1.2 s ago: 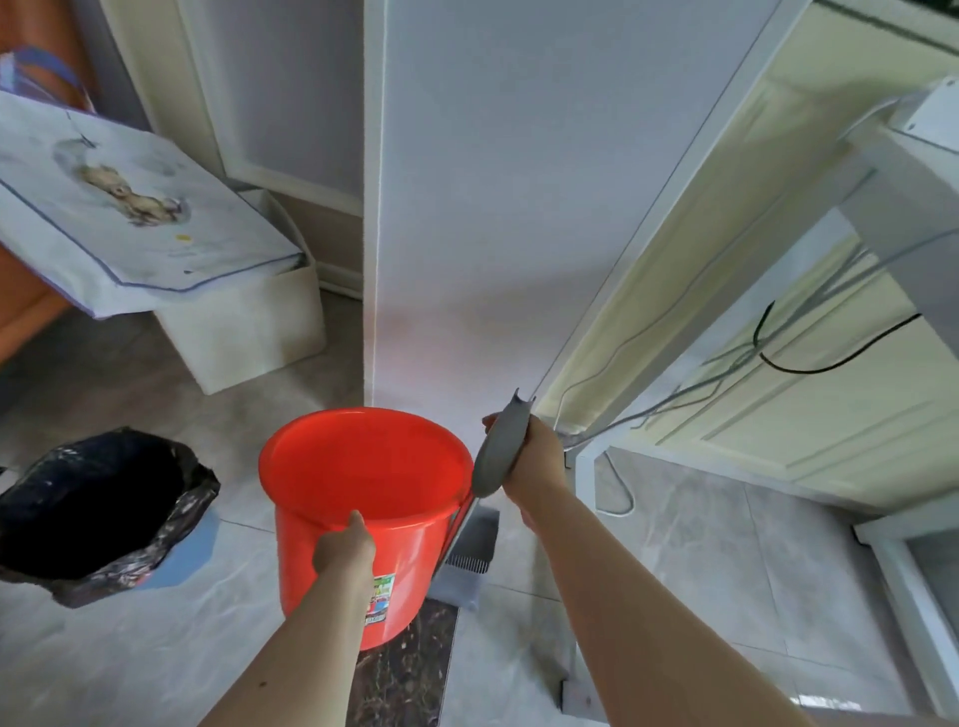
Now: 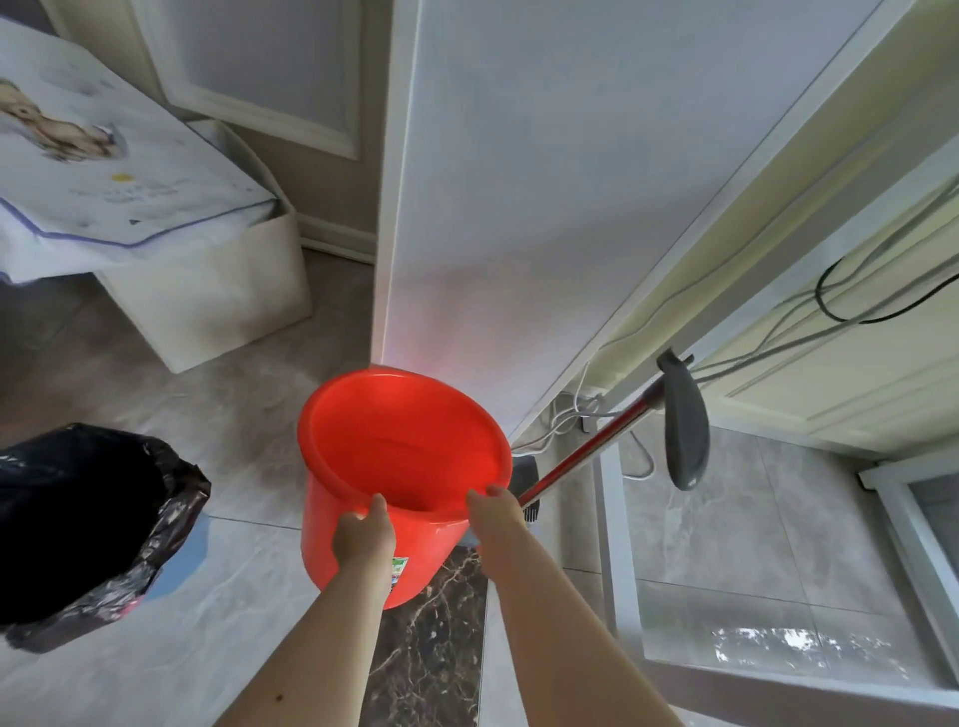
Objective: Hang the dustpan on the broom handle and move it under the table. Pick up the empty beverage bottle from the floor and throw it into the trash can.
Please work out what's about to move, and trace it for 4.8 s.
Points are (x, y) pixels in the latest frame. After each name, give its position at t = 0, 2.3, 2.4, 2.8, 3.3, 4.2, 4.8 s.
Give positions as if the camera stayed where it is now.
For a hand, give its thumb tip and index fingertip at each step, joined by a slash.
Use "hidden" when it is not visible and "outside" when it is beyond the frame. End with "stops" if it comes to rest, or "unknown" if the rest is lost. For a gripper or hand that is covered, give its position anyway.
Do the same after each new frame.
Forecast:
red plastic bucket: (399, 472) outside outside hidden hidden hidden hidden
right hand: (469, 496)/(478, 489) outside outside outside outside outside outside

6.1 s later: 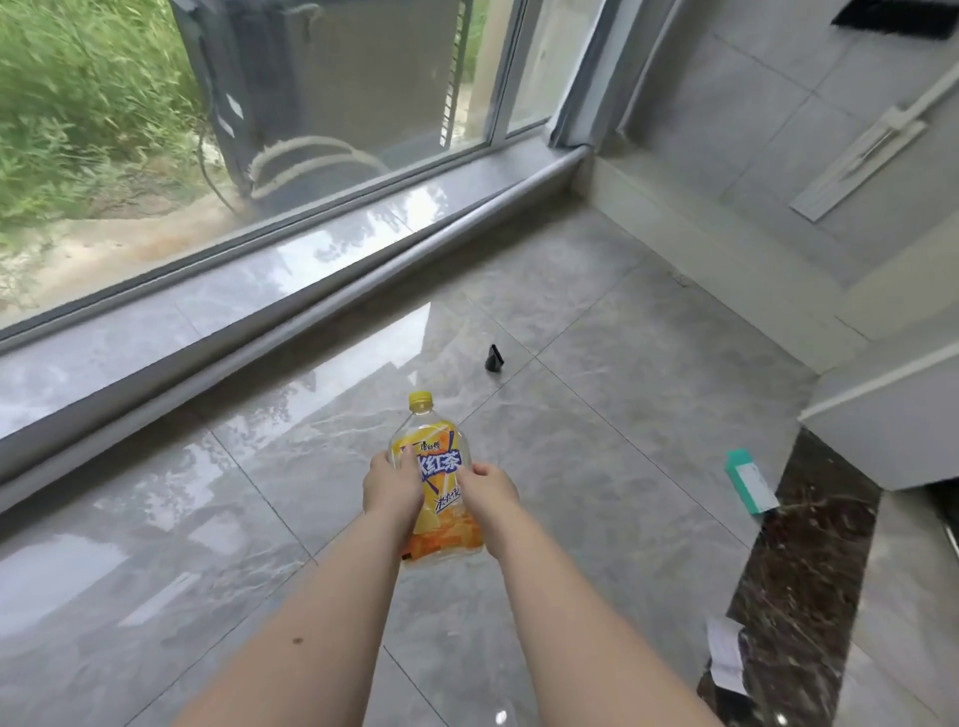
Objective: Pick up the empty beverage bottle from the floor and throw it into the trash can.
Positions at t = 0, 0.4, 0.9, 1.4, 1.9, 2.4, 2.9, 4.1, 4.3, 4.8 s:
empty iced tea bottle with yellow label: (435, 483) (556, 466) (591, 380) (576, 308) (554, 289) (528, 328) (516, 354) (507, 263) (499, 224) (386, 203)
small black plastic piece: (493, 358) (493, 358) (493, 358) (493, 358) (493, 358) (493, 358) (493, 358) (485, 268) (478, 232) (364, 229)
left hand: (403, 444)/(391, 452) (547, 425)/(524, 434) (581, 337)/(578, 357) (561, 264)/(559, 286) (525, 264)/(527, 273) (515, 324)/(499, 325) (500, 359)/(494, 360) (495, 264)/(487, 272) (487, 227)/(481, 236) (381, 223)/(372, 235)
right hand: (463, 466)/(452, 471) (598, 453)/(592, 456) (629, 354)/(634, 360) (597, 266)/(607, 276) (565, 258)/(575, 259) (534, 304)/(546, 303) (522, 340)/(532, 333) (519, 241)/(526, 233) (515, 201)/(517, 191) (414, 174)/(409, 166)

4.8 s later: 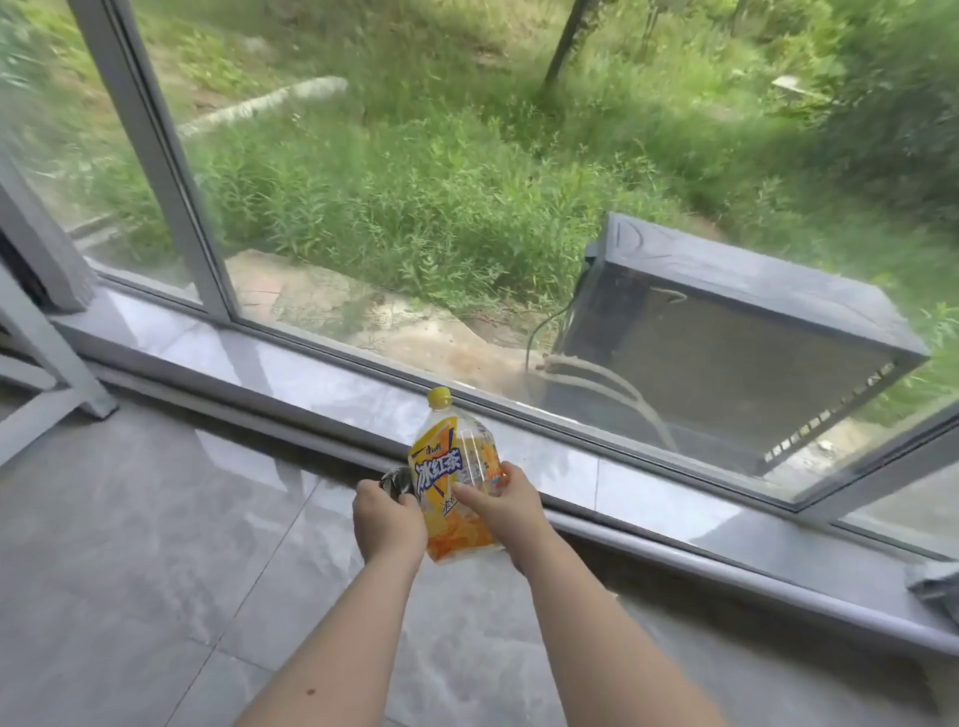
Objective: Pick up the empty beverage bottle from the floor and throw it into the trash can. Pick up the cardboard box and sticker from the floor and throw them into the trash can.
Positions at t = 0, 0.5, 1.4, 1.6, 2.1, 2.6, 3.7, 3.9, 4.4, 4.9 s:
empty iced tea bottle with yellow label: (454, 478) outside hidden hidden hidden hidden hidden hidden hidden hidden
small black plastic piece: (396, 483) outside hidden hidden hidden hidden hidden hidden hidden hidden
left hand: (397, 494)/(386, 494) outside unknown
right hand: (451, 486)/(480, 473) outside unknown

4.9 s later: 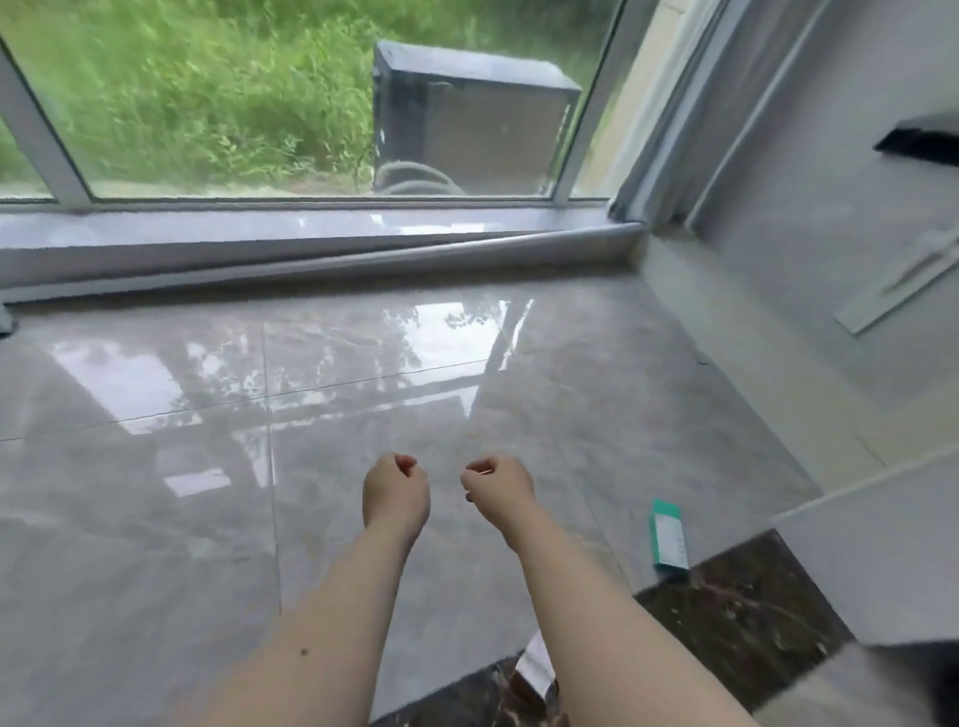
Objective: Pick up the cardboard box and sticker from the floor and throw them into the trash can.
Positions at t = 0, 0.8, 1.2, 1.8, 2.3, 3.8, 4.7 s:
white sticker sheet: (536, 663) (536, 663) (536, 663) (539, 657) (534, 653) (757, 510) (685, 531)
left hand: (408, 465)/(412, 461) (599, 611)/(595, 606) (579, 650)/(577, 646) (541, 677)/(521, 664) (529, 672)/(516, 652) (767, 507)/(765, 504) (680, 516)/(661, 512)
right hand: (469, 476)/(460, 473) (670, 647)/(660, 641) (638, 670)/(630, 662) (578, 656)/(576, 647) (576, 655)/(578, 653) (802, 520)/(791, 520) (723, 532)/(728, 530)

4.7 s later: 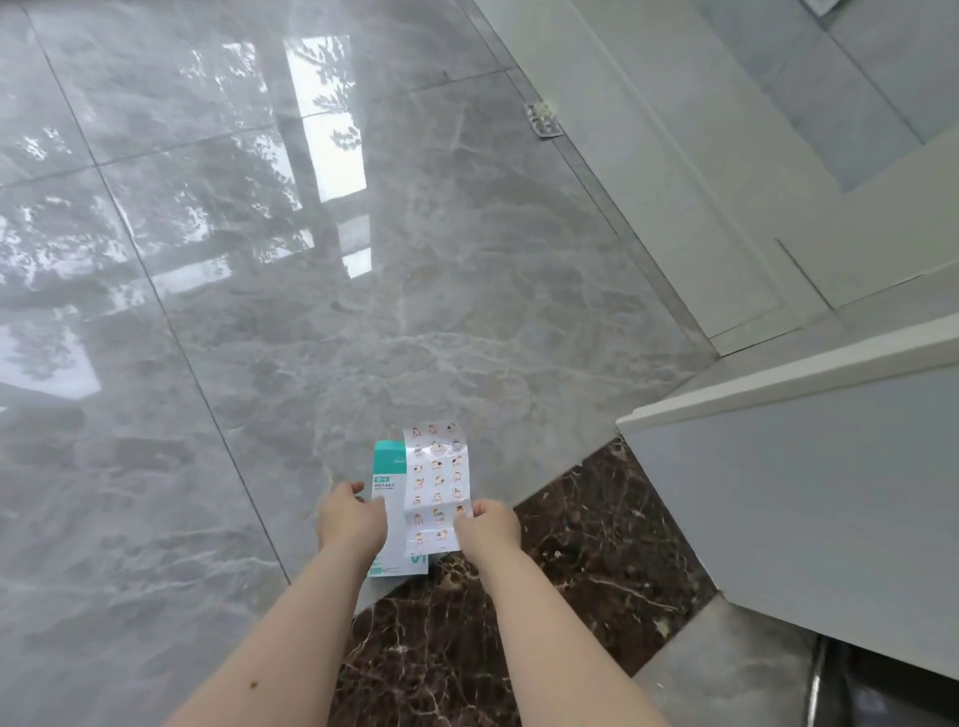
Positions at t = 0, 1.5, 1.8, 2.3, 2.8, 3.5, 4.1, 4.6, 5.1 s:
white sticker sheet: (436, 486) (199, 260) hidden hidden hidden hidden hidden hidden hidden
teal and white cardboard box: (394, 510) (213, 324) outside hidden hidden hidden hidden hidden hidden
left hand: (380, 493)/(357, 480) (149, 338)/(140, 335) unknown
right hand: (463, 516)/(458, 524) (263, 319)/(280, 315) unknown

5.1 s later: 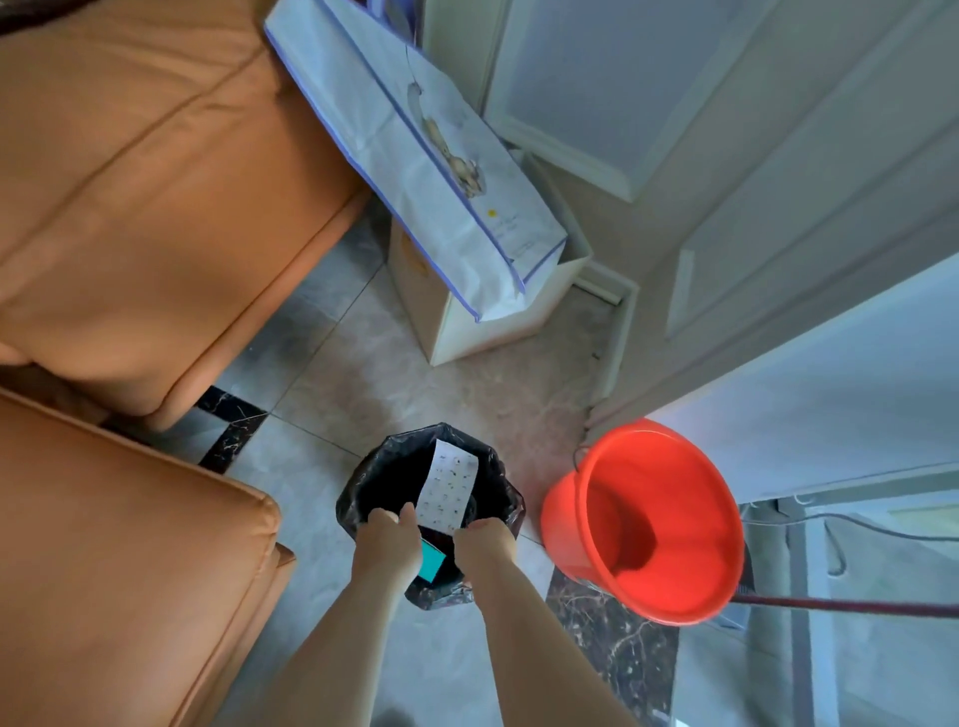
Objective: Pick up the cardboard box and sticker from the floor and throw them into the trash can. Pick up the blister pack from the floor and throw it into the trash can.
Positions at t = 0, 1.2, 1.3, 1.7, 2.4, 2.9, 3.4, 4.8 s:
white sticker sheet: (447, 486) (531, 714) (531, 714) hidden hidden hidden hidden hidden
left hand: (404, 501)/(396, 527) outside outside unknown
right hand: (464, 543)/(459, 538) outside outside unknown

